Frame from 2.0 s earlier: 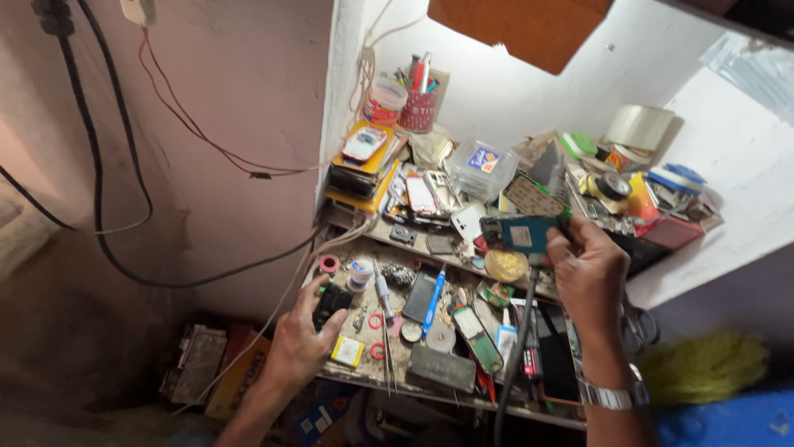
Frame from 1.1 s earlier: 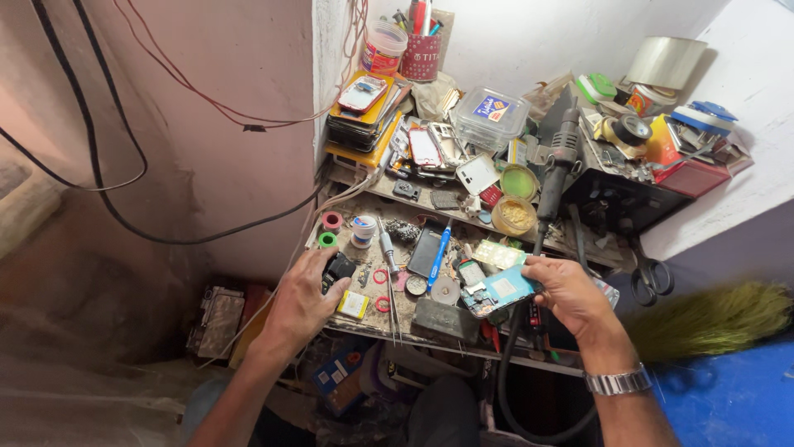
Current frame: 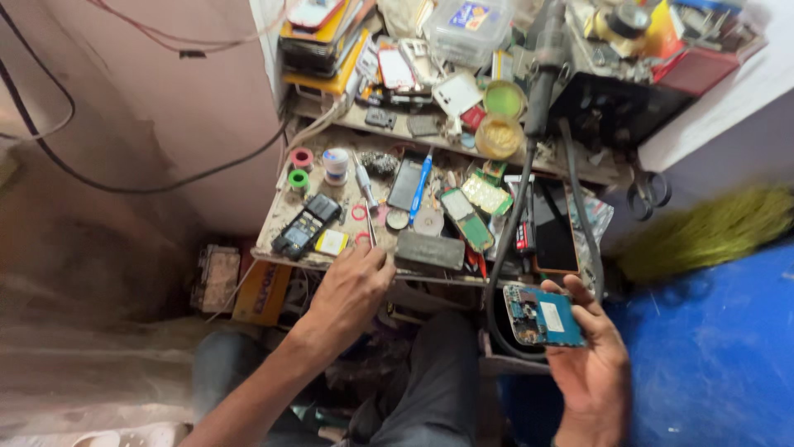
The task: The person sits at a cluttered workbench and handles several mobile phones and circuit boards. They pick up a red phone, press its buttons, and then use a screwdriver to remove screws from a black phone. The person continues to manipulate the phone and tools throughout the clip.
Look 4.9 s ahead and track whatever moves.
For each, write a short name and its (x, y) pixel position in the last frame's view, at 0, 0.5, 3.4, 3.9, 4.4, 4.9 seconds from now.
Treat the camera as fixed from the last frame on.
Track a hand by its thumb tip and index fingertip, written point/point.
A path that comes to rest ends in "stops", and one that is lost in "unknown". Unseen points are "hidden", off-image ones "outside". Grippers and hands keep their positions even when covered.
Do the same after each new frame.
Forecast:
teal circuit board: (543, 317) (439, 353) (445, 343) (444, 343) stops
right hand: (580, 311)/(569, 283) (471, 314)/(478, 279) (471, 293)/(479, 270) (470, 293)/(478, 270) (472, 298)/(480, 276) (473, 301)/(482, 278)

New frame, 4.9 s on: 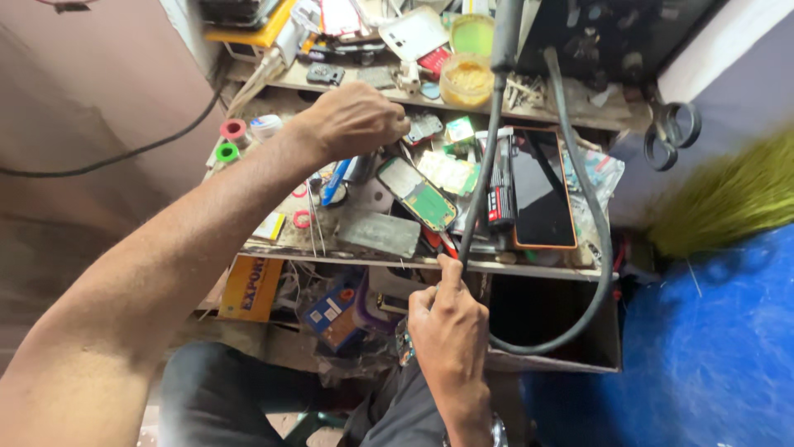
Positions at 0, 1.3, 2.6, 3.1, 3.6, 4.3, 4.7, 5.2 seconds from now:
teal circuit board: (404, 341) (401, 345) (438, 179) (409, 179) stops
red keypad phone: hidden (411, 146) (283, 229) (278, 215) (356, 258) (319, 344) (288, 342) (269, 412)
black phone front cover with keypad: hidden hidden hidden (276, 198) (358, 256) (328, 341) (378, 326) (275, 406)
left hand: (398, 124)/(378, 128) (402, 136)/(405, 133) (258, 231)/(291, 203) (267, 252)/(303, 218) (334, 334)/(338, 311) (289, 326)/(324, 306) (254, 320)/(303, 301) (267, 318)/(328, 357)
right hand: (435, 283)/(444, 256) (430, 291)/(443, 259) (459, 184)/(464, 173) (410, 187)/(421, 183) (389, 276)/(362, 262) (343, 330)/(327, 315) (384, 322)/(376, 297) (293, 402)/(246, 378)

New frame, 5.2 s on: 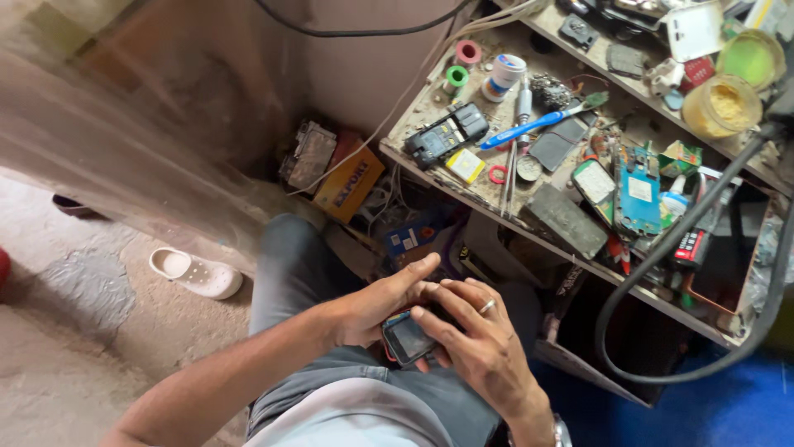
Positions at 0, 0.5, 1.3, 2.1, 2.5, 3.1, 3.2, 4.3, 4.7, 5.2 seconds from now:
red keypad phone: (409, 338) (420, 337) (424, 334) (434, 345) (432, 348) (432, 340) (429, 340) (370, 282) (351, 276) (349, 293)
left hand: (430, 255)/(464, 312) (424, 267)/(444, 320) (434, 296)/(450, 319) (440, 337)/(445, 332) (431, 339)/(441, 333) (406, 334)/(425, 328) (404, 334)/(423, 329) (348, 260)/(351, 227) (330, 254)/(332, 241) (345, 257)/(354, 249)
right hand: (431, 339)/(413, 305) (419, 371)/(428, 299) (442, 356)/(453, 295) (463, 355)/(450, 336) (463, 353)/(449, 335) (425, 356)/(440, 327) (422, 358)/(439, 329) (567, 147)/(580, 155) (529, 154)/(571, 155) (537, 146)/(576, 148)

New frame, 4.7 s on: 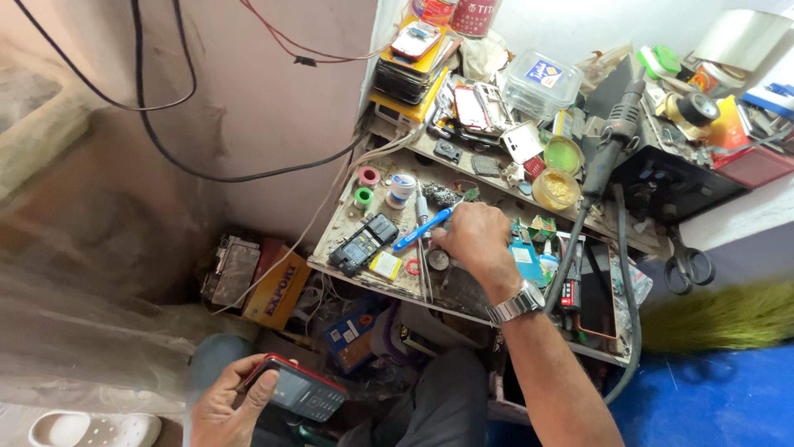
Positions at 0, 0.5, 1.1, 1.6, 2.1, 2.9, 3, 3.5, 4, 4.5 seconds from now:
red keypad phone: (298, 390) (300, 409) (290, 407) (292, 406) (295, 413) (328, 378) (323, 376) (318, 381) (311, 385) (337, 377)
black phone back cover: hidden hidden hidden hidden (451, 237) (325, 384) (327, 385) (323, 384) (315, 390) (334, 390)
left hand: (272, 374)/(271, 358) (289, 373)/(296, 361) (257, 349)/(306, 336) (275, 365)/(309, 332) (300, 370)/(323, 337) (328, 360)/(326, 319) (332, 362)/(323, 320) (315, 354)/(318, 331) (297, 356)/(306, 331) (295, 375)/(317, 346)
right hand: (432, 238)/(464, 232) (436, 230)/(466, 225) (431, 234)/(465, 216) (445, 233)/(469, 230) (446, 234)/(475, 239) (360, 395)/(368, 403) (353, 402)/(362, 402) (319, 429)/(345, 365) (342, 410)/(330, 403) (365, 397)/(367, 369)

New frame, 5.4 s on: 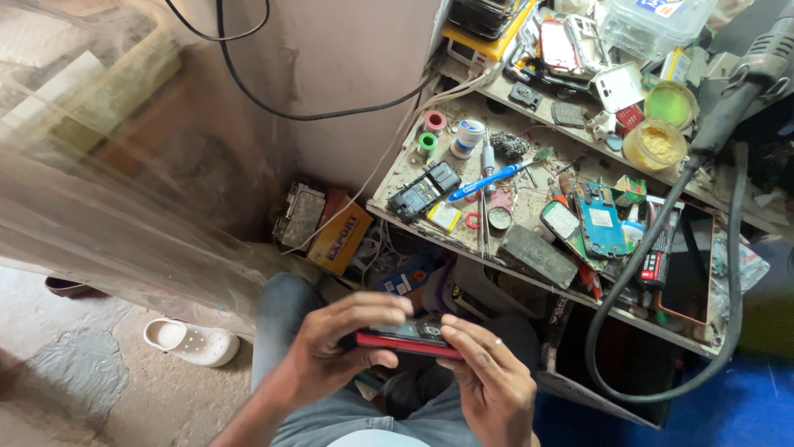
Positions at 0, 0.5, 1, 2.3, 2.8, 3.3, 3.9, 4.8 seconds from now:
red keypad phone: (409, 338) (424, 335) (417, 338) (402, 381) hidden hidden (400, 346) (407, 355)
left hand: (390, 366)/(397, 314) (375, 353)/(384, 310) (375, 353)/(385, 305) (397, 359)/(391, 351) unknown
right hand: (441, 353)/(449, 326) (450, 363)/(473, 306) (449, 368)/(459, 320) (433, 378)/(427, 369) unknown

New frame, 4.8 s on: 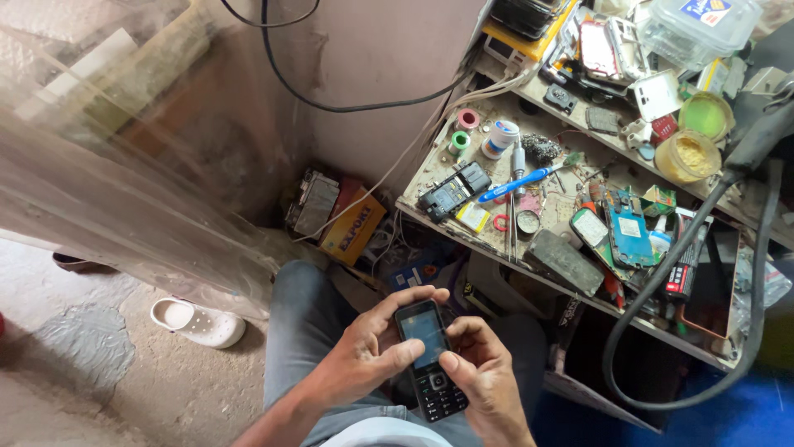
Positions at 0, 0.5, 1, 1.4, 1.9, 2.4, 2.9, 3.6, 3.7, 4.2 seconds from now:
red keypad phone: (431, 360) (411, 318) outside outside outside outside outside outside outside hidden
smartphone in orange case: (712, 281) (712, 281) (712, 281) (712, 281) (712, 281) (712, 281) (707, 300) outside outside outside
black and red glue box: (682, 261) (682, 261) (682, 261) (682, 261) (682, 261) (682, 261) (682, 261) (697, 289) (691, 287) (676, 325)
left hand: (415, 343)/(432, 297) (402, 298)/(411, 261) unknown
right hand: (444, 354)/(446, 330) (435, 344)/(430, 327) outside outside outside/(793, 159) (747, 290)/(761, 285) (665, 320)/(724, 314) outside outside outside

